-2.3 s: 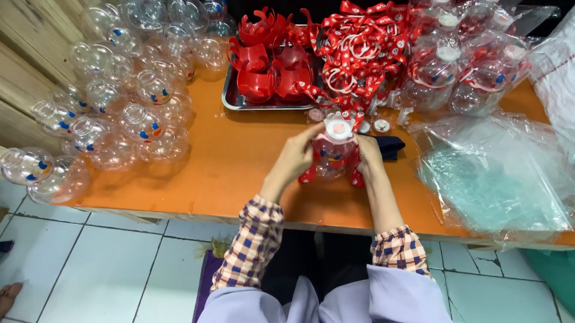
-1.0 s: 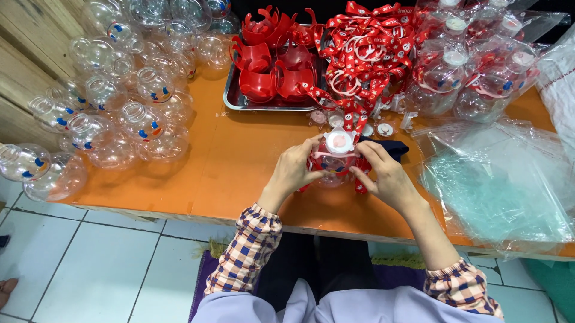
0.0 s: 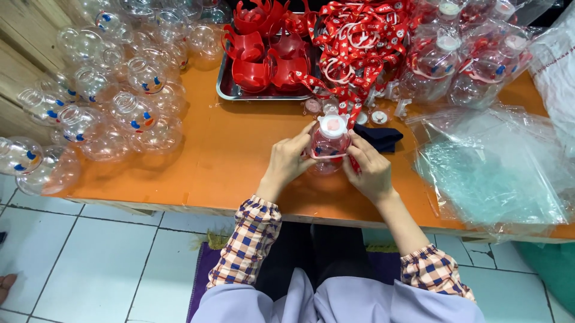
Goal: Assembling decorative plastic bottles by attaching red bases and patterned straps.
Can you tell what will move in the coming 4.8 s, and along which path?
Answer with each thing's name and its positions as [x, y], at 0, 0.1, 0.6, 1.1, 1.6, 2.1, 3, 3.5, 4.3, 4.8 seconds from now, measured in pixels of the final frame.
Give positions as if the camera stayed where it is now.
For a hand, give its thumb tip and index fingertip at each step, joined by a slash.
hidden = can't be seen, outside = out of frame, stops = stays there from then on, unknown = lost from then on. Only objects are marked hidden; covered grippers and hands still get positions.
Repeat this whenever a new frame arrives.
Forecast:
red patterned strap with ring: [354, 160] [354, 161] [354, 163] [358, 163] [362, 159] [350, 169] [353, 152] [373, 157] [307, 156] [300, 162]
left hand: [322, 158]/[306, 152] [320, 158]/[306, 152] [328, 167]/[309, 119] [330, 166]/[315, 120] [346, 164]/[318, 122] [345, 162]/[316, 121] [343, 166]/[319, 123] [319, 165]/[310, 131] [306, 143]/[300, 156] [307, 143]/[297, 163]
right hand: [341, 152]/[345, 149] [342, 152]/[347, 153] [345, 161]/[348, 161] [358, 135]/[345, 135] [361, 132]/[352, 160] [345, 136]/[343, 151] [360, 136]/[357, 135] [313, 150]/[330, 122] stops

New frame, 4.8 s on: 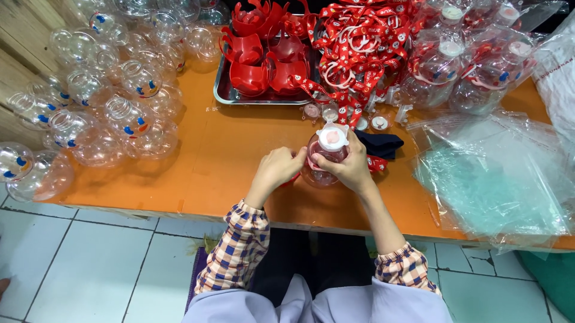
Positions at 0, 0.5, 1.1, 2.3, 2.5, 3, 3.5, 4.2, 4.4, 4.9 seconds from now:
red patterned strap with ring: [298, 169] [292, 174] [290, 163] [354, 175] [354, 177] [358, 162] [365, 170] [287, 168] [287, 162] [284, 161]
left hand: [305, 150]/[296, 170] [303, 158]/[300, 164] [302, 148]/[295, 145] [342, 175]/[322, 140] [341, 174]/[325, 139] [337, 181]/[318, 142] [323, 192]/[306, 135] [281, 159]/[284, 153] [280, 159]/[278, 157] [281, 172]/[280, 153]
right hand: [313, 158]/[329, 129] [315, 160]/[329, 130] [313, 161]/[326, 130] [351, 154]/[355, 155] [359, 159]/[361, 161] [354, 146]/[351, 159] [325, 178]/[336, 151] [335, 176]/[339, 155] stops

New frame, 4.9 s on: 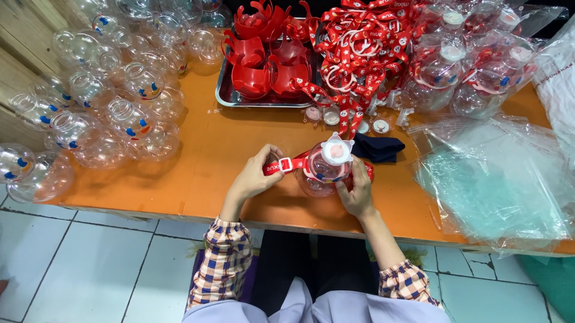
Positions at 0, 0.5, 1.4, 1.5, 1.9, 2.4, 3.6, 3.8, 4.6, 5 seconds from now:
clear snowman bottle with white cap: [327, 168] [326, 169] [323, 164] [323, 164] [311, 156] [274, 124] stops
red patterned strap with ring: [286, 165] [286, 166] [291, 167] [292, 165] [342, 163] [308, 132] stops
clear plastic bag: hidden hidden hidden hidden hidden hidden [460, 166] [401, 165] [359, 185] [330, 204]
left hand: [283, 176]/[282, 157] [286, 175]/[287, 160] [304, 188]/[301, 150] [310, 198]/[300, 144] [307, 188]/[289, 140] [278, 155]/[247, 119] [293, 172]/[279, 151] [328, 195]/[326, 177] [296, 166]/[298, 160] [289, 172]/[278, 158]
right hand: [338, 181]/[341, 159] [338, 181]/[340, 159] [333, 181]/[341, 151] [330, 185]/[345, 151] [336, 172]/[353, 148] [377, 159]/[396, 147] [396, 166]/[397, 159] [347, 180]/[345, 174] [346, 200]/[345, 192] [358, 193]/[359, 177]

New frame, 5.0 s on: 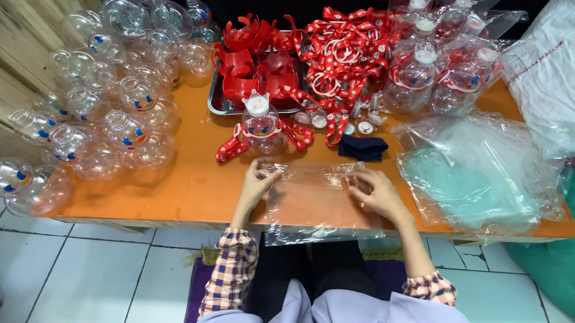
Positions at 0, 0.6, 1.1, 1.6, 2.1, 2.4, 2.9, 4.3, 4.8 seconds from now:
clear plastic bag: [322, 203] [298, 189] stops
left hand: [281, 174]/[270, 161] [319, 195]/[305, 172] [319, 195]/[301, 172] stops
right hand: [348, 190]/[349, 175] [328, 181]/[332, 168] [335, 182]/[344, 170] [338, 176]/[349, 181] [353, 174]/[354, 178] [363, 166]/[370, 169] [355, 178]/[355, 161] [354, 184]/[347, 194] [351, 187]/[348, 199]

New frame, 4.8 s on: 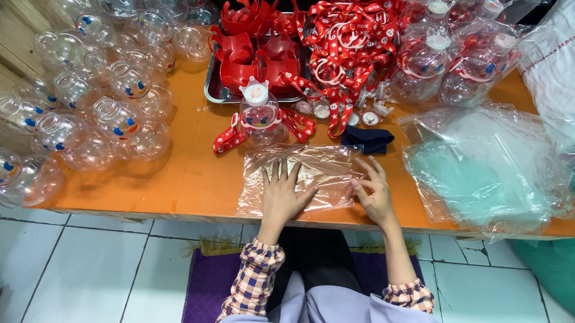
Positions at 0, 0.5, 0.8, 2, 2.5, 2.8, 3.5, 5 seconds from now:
clear snowman bottle with white cap: [261, 115] [261, 115] [261, 115] [260, 117] [307, 132] [325, 140] [312, 142] [291, 142]
red patterned strap with ring: [296, 123] [296, 123] [296, 123] [295, 124] [324, 142] [347, 154] [348, 160] [363, 149]
left hand: [319, 187]/[299, 163] [319, 188]/[299, 163] [316, 187]/[298, 165] [289, 138]/[237, 123] [325, 163]/[282, 128] [337, 184]/[300, 139] [331, 185]/[294, 140] [307, 176]/[277, 139]
right hand: [353, 181]/[350, 194] [357, 178]/[351, 197] [351, 188]/[349, 181] [343, 192]/[341, 177] [334, 198]/[338, 173] [334, 194]/[347, 161] [357, 177]/[355, 170] [415, 158]/[419, 150]

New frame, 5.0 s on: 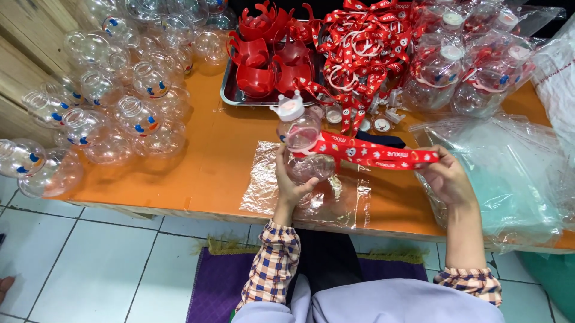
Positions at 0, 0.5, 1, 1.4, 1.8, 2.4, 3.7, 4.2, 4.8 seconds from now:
clear snowman bottle with white cap: [303, 144] [316, 146] [318, 146] [321, 149] [335, 157] [329, 155] [323, 153] stops
red patterned strap with ring: [373, 154] [377, 156] [376, 155] [375, 151] [389, 153] [383, 155] [370, 163] [370, 164] [371, 157]
left hand: [318, 178]/[289, 141] [320, 185]/[302, 144] [320, 186]/[301, 144] [328, 192]/[302, 144] [338, 196]/[315, 146] [329, 194]/[309, 143] [333, 185]/[302, 140] stops
right hand: [425, 164]/[430, 157] [421, 169]/[421, 137] [425, 161]/[420, 164] [414, 136]/[408, 155] [421, 135]/[413, 142] [404, 132]/[405, 149] [399, 162]/[396, 169] [384, 151]/[388, 163] [380, 166]/[384, 157]

